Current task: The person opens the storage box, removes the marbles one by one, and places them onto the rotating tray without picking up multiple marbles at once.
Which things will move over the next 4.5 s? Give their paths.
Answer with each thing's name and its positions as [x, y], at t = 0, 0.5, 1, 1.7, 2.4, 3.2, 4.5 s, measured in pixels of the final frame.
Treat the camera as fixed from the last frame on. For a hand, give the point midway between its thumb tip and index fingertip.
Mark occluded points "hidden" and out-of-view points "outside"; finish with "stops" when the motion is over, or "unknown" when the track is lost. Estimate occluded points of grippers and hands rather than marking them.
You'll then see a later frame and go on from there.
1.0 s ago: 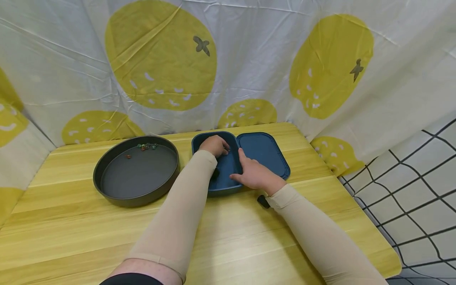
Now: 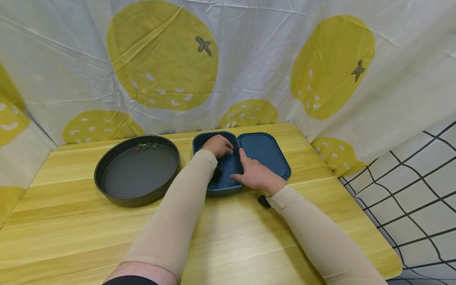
small glass marble: hidden [222, 142] [186, 138] [146, 148] [136, 155] [135, 157] hidden
left hand: [238, 151] [228, 141] [191, 138] [152, 149] [141, 155] [140, 156] [221, 134]

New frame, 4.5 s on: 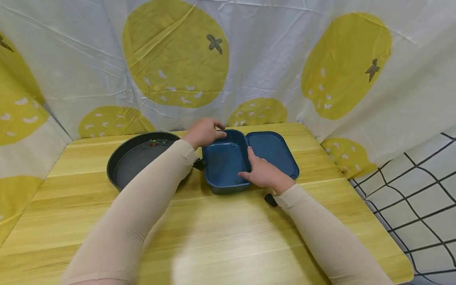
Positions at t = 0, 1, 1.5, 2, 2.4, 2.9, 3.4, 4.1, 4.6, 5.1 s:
small glass marble: [232, 144] [232, 144] [234, 145] [236, 146] [238, 147] [224, 136] [185, 139] [147, 149] [140, 150] [141, 151]
left hand: [230, 132] [237, 144] [244, 151] [245, 153] [244, 147] [230, 137] [192, 140] [153, 151] [147, 151] [147, 152]

